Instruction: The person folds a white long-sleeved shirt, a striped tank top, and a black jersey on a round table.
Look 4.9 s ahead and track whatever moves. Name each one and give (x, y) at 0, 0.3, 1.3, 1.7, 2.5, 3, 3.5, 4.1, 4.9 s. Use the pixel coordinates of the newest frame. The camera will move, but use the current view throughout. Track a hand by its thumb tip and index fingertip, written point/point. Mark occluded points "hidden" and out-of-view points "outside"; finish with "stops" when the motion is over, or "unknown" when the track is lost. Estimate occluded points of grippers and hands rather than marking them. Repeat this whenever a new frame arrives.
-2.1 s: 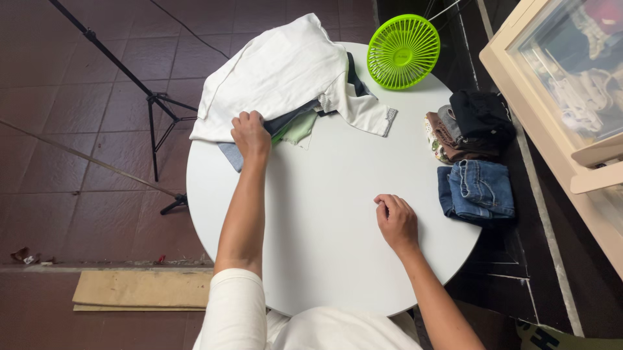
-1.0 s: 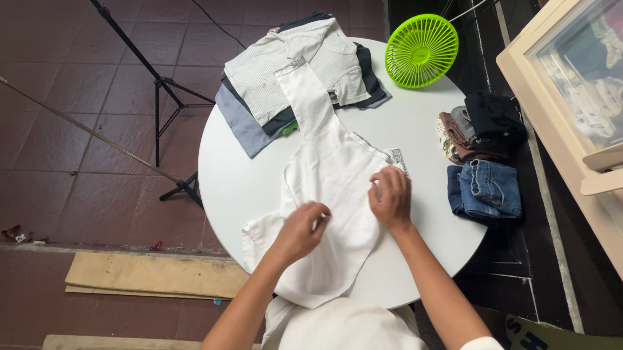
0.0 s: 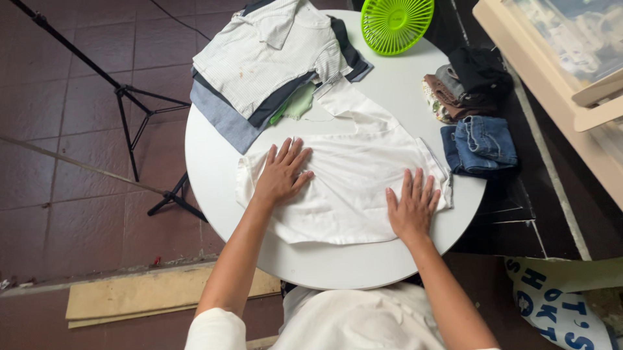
white long-sleeved shirt: (347, 188) (340, 190) (320, 181) (324, 181) (319, 179) (318, 182) (318, 179) (315, 179) (312, 184)
left hand: (311, 174)/(308, 149) (278, 182)/(285, 146) (336, 200)/(332, 171) (336, 196)/(330, 167) (275, 254)/(276, 245) (256, 241)/(260, 238) (270, 224)/(257, 209) (208, 226)/(209, 221) (355, 177)/(360, 168)
right hand: (388, 191)/(408, 170) (387, 190)/(407, 168) (433, 191)/(434, 172) (477, 195)/(464, 197) (548, 200)/(528, 192) (531, 185)/(512, 178) (426, 151)/(421, 148) (416, 190)/(425, 176) (406, 208)/(406, 193)

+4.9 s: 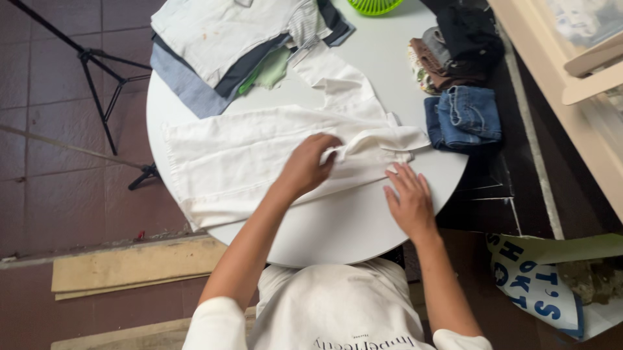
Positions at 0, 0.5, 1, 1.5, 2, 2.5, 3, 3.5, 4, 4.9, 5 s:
white long-sleeved shirt: (290, 160) (278, 159) (287, 161) (301, 150) (298, 153) (302, 148) stops
left hand: (333, 155)/(339, 145) (403, 112)/(391, 96) (332, 74)/(313, 35) (266, 188)/(251, 163) (228, 212)/(217, 207) (191, 216)/(185, 211) (216, 208)/(213, 211) (197, 223)/(192, 220) (203, 201)/(190, 193) (335, 66)/(326, 60) (340, 51)/(330, 42)
right hand: (387, 187)/(388, 171) (381, 189)/(384, 171) (380, 188)/(385, 171) (360, 154)/(367, 133) (355, 145)/(366, 115) (355, 143)/(366, 115) (355, 142)/(366, 114) (355, 142)/(364, 115) (361, 140)/(369, 115) (384, 163)/(385, 148) (384, 163)/(385, 148)

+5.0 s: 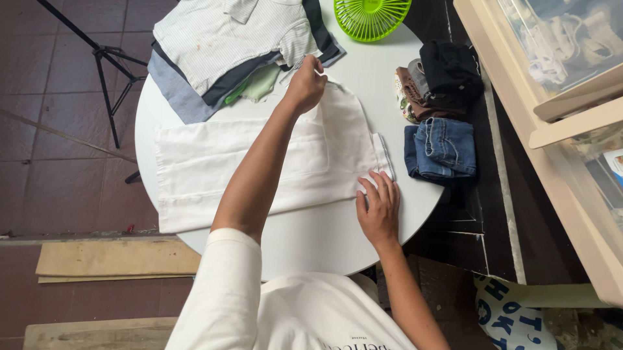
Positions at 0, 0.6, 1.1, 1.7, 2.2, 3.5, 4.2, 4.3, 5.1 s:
white long-sleeved shirt: (280, 167) (278, 171) (270, 170) (266, 171) (268, 177) (268, 177) (292, 179) (288, 179) (276, 172)
left hand: (327, 80)/(318, 71) (339, 96)/(350, 78) (272, 175)/(283, 172) (261, 201)/(272, 190) (280, 214)/(295, 194) (305, 144)/(305, 128) (341, 66)/(334, 59) (354, 69)/(347, 60) (201, 142)/(209, 131)
right hand: (358, 194)/(360, 179) (359, 192)/(368, 179) (374, 190)/(381, 176) (380, 190)/(378, 174) (360, 199)/(355, 181) (335, 194)/(344, 167) (335, 197)/(342, 172) (343, 189)/(349, 169) (396, 128)/(397, 111)

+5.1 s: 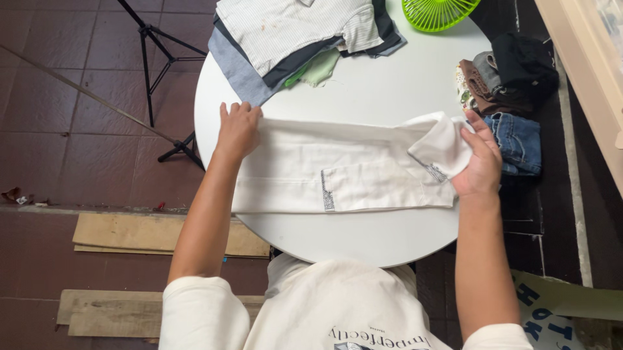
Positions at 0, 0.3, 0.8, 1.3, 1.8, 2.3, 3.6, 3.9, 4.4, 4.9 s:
white long-sleeved shirt: (341, 167) (335, 183) (327, 188) (326, 190) (328, 191) (327, 190) (335, 188) (333, 186) (332, 187) (333, 179)
left hand: (250, 127)/(259, 116) (236, 168)/(241, 165) (297, 205)/(299, 186) (401, 231)/(410, 214) (392, 206)/(396, 195) (411, 238)/(421, 199) (324, 162)/(316, 143) (315, 160)/(314, 142) (334, 179)/(336, 155) (341, 179)/(337, 149)
right hand: (465, 130)/(468, 112) (467, 185)/(467, 168) (438, 212)/(435, 196) (445, 199)/(428, 182) (441, 203)/(447, 185) (428, 220)/(436, 207) (418, 150)/(419, 141) (416, 148)/(418, 149) (375, 176)/(388, 155) (374, 166)/(386, 137)

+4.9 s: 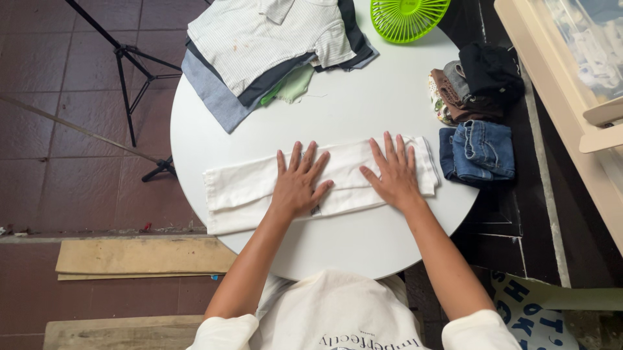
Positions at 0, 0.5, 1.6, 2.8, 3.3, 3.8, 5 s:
white long-sleeved shirt: (323, 183) (316, 160) (315, 155) (335, 151) stops
left hand: (331, 183)/(326, 153) (324, 165)/(316, 129) (218, 158)/(202, 145) (300, 156)/(295, 136) (277, 160)/(269, 139) (280, 138)/(276, 126) (238, 165)/(250, 144)
right hand: (362, 168)/(372, 139) (392, 153)/(403, 131) (324, 164)/(331, 132) (322, 164)/(330, 133) (322, 164)/(330, 133) (323, 165)/(331, 135) (261, 198)/(258, 185)

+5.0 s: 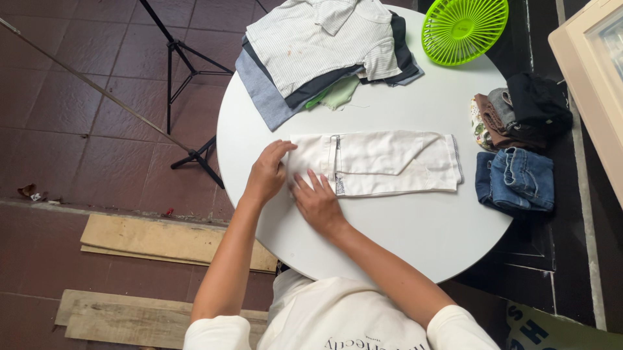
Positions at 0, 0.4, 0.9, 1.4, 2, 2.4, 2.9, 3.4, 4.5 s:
white long-sleeved shirt: (372, 163) (369, 170) (385, 174) (388, 171) (382, 171) (389, 187) (388, 176) (384, 180) (389, 185)
left hand: (278, 163)/(293, 144) (288, 182)/(301, 171) (364, 162)/(354, 156) (360, 157)/(356, 140) (331, 206)/(344, 183) (368, 192)/(367, 184) (378, 155)/(361, 159) (372, 164)/(359, 159) (370, 178)/(388, 164)
right hand: (294, 198)/(292, 184) (334, 196)/(321, 191) (390, 196)/(398, 182) (364, 204)/(373, 186) (376, 213)/(366, 198) (432, 202)/(411, 194) (414, 167)/(423, 151) (406, 174)/(418, 170) (408, 187)/(407, 173)

